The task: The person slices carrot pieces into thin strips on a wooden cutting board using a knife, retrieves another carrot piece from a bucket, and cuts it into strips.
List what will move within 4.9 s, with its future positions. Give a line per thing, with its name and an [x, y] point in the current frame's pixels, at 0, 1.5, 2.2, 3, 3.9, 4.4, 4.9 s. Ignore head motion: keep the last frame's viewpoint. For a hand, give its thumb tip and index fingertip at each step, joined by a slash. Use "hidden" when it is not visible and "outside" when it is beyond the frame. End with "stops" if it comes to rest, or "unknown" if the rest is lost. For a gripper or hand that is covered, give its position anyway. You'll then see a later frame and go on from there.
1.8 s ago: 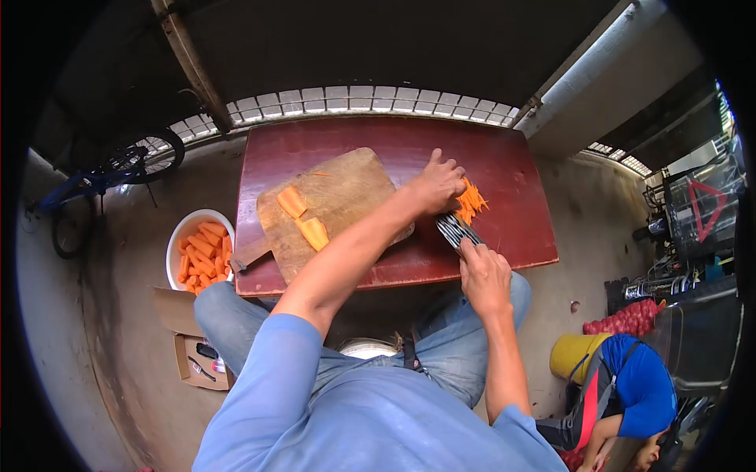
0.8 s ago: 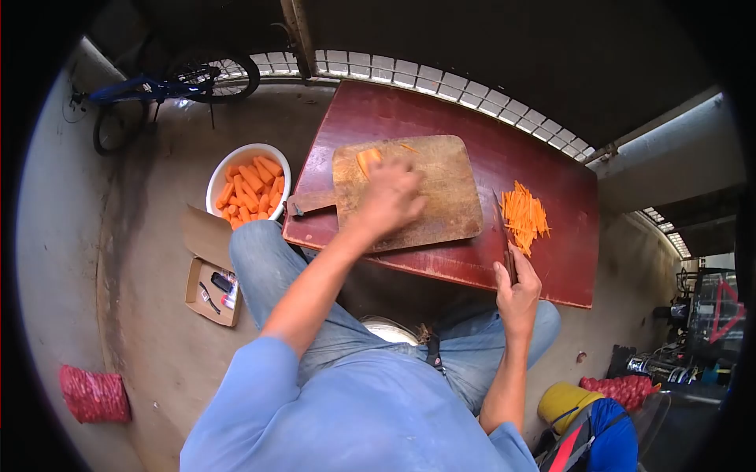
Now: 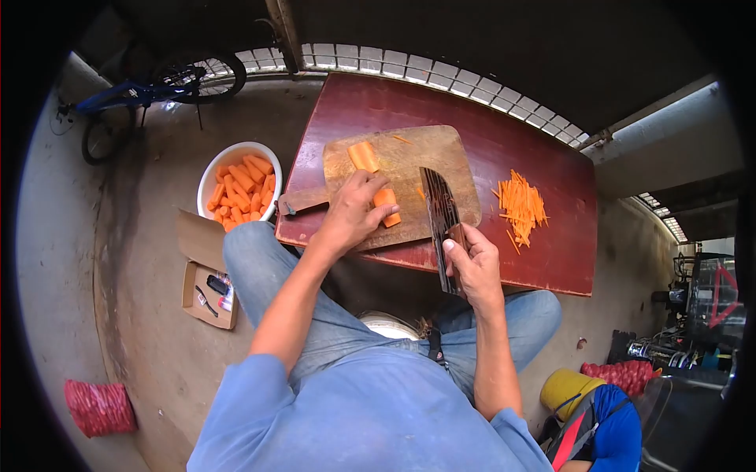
cleaver with wooden handle: [443, 224] [426, 227] [423, 225] [418, 209] [417, 220] stops
stack of long carrot slices: [386, 205] [405, 211] [406, 210] [403, 210] stops
left hand: [390, 210]/[386, 180] [406, 232]/[409, 205] [404, 232]/[408, 206] [404, 230]/[406, 208] [400, 231]/[405, 211] [400, 231]/[398, 217] [400, 229]/[404, 213]
right hand: [444, 240]/[442, 228] [430, 254]/[435, 231] [428, 249]/[434, 229] [423, 233]/[427, 215] stops

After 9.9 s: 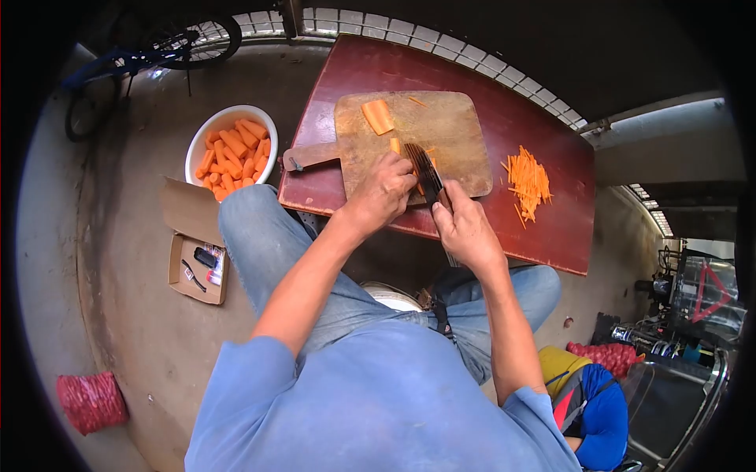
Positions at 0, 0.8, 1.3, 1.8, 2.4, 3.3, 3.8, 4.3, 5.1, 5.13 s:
cleaver with wooden handle: [429, 184] [431, 190] [430, 187] [435, 191] [459, 198] [495, 202] [456, 183] [452, 192] [442, 176] [441, 174]
small carrot piece: [395, 145] [395, 145] [395, 145] [395, 145] [395, 145] [395, 145] [412, 150] [423, 170] stops
left hand: [405, 190]/[413, 186] [409, 187]/[418, 178] [407, 186]/[416, 178] [409, 186]/[415, 180] [405, 176]/[407, 171] [420, 174]/[423, 160] [415, 170]/[420, 149] [422, 174]/[426, 154] [421, 174]/[423, 163] [421, 173]/[423, 162]
right hand: [436, 204]/[442, 195] [441, 211]/[446, 204] [438, 209]/[443, 202] [448, 212]/[451, 205] [464, 211]/[465, 212] [501, 209]/[496, 208] [459, 195]/[460, 195] [458, 208]/[461, 206] [448, 189]/[454, 187] [449, 188]/[454, 187]

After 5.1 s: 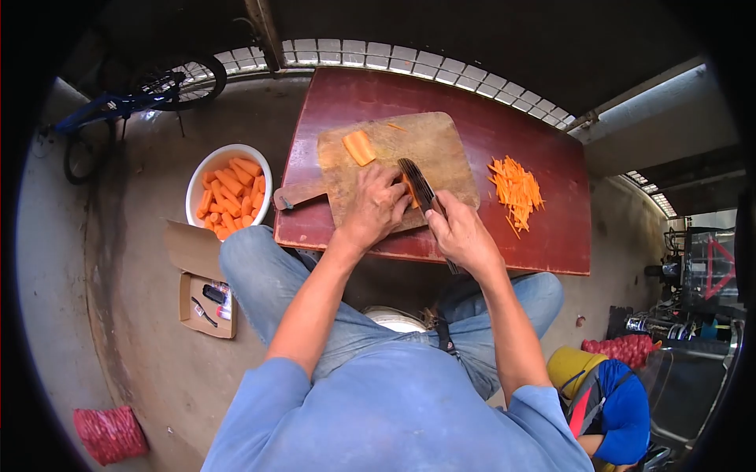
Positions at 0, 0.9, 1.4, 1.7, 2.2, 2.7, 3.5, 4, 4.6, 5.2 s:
cleaver with wooden handle: [424, 199] [423, 200] [425, 201] [430, 206] [474, 209] [460, 214] [440, 217] [436, 213] [438, 212] [446, 213]
stack of tapered carrot slices: [359, 147] [359, 147] [359, 147] [359, 147] [359, 147] [366, 154] [414, 195] stops
left hand: [406, 200]/[407, 189] [406, 199]/[406, 188] [404, 199]/[404, 187] [401, 193]/[403, 185] [385, 189]/[386, 183] [371, 173]/[362, 140] [414, 217]/[418, 194] [416, 215]/[417, 192] [414, 216]/[416, 194] [415, 214]/[419, 188]
right hand: [432, 213]/[438, 210] [431, 215]/[437, 210] [435, 217]/[441, 212] [439, 223]/[443, 216] [479, 211]/[478, 215] [466, 225]/[462, 220] [440, 236]/[446, 225] [441, 233]/[447, 227] [444, 220]/[450, 218] [452, 227]/[454, 226]

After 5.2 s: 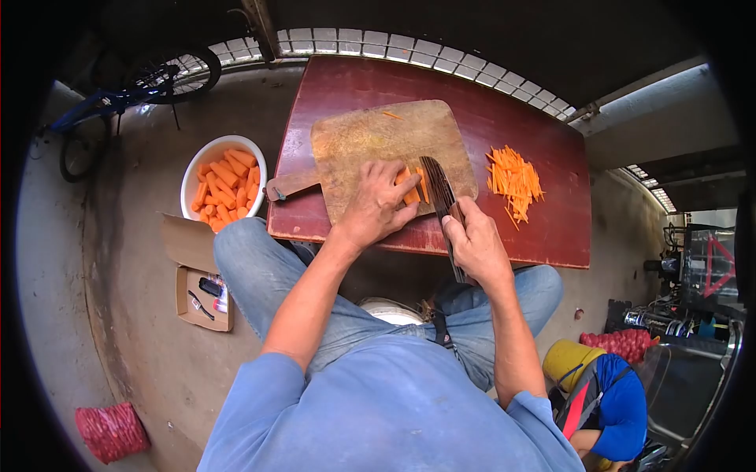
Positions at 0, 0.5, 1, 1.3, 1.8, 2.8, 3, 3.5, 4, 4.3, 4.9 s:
cleaver with wooden handle: [443, 204] [436, 195] [433, 200] [433, 200] [431, 203] [427, 198] [425, 195] [426, 201] stops
right hand: [449, 218]/[451, 217] [441, 210]/[448, 207] [437, 220]/[445, 213] [440, 219]/[447, 214] [436, 220]/[443, 215] [435, 215]/[439, 207] [432, 210]/[437, 202] [433, 217]/[438, 210] stops

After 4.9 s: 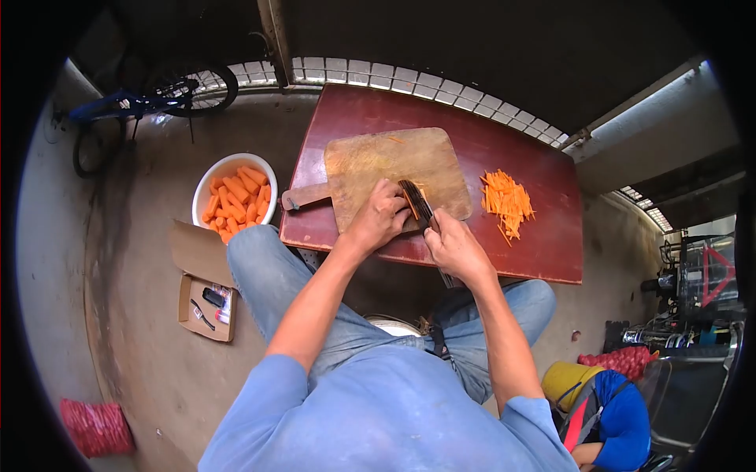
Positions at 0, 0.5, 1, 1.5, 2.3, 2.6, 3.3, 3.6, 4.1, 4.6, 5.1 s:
cleaver with wooden handle: [423, 216] [439, 221] [447, 223] [470, 215] [412, 183] [398, 183] [409, 186] [407, 185] stops
white basin of peeled carrots: [235, 197] [235, 197] [235, 197] [235, 197] [235, 197] [235, 197] [235, 197] [235, 197] [234, 203] [273, 214] [272, 213]
left hand: [407, 213]/[415, 202] [409, 207]/[411, 200] [404, 198]/[406, 188] [395, 193]/[395, 189] [233, 168]/[233, 168] [248, 210]/[243, 200] [250, 197]/[246, 192] [259, 204]/[253, 203] [280, 223]/[276, 216] [317, 246]/[313, 243] [266, 212]/[255, 203]
right hand: [431, 229]/[435, 224] [443, 237]/[447, 237] [450, 237]/[456, 238] [476, 213]/[476, 218] [441, 186]/[427, 192] [427, 181]/[412, 187] [438, 183]/[421, 190] [436, 183]/[419, 188] [428, 181]/[412, 185] stops

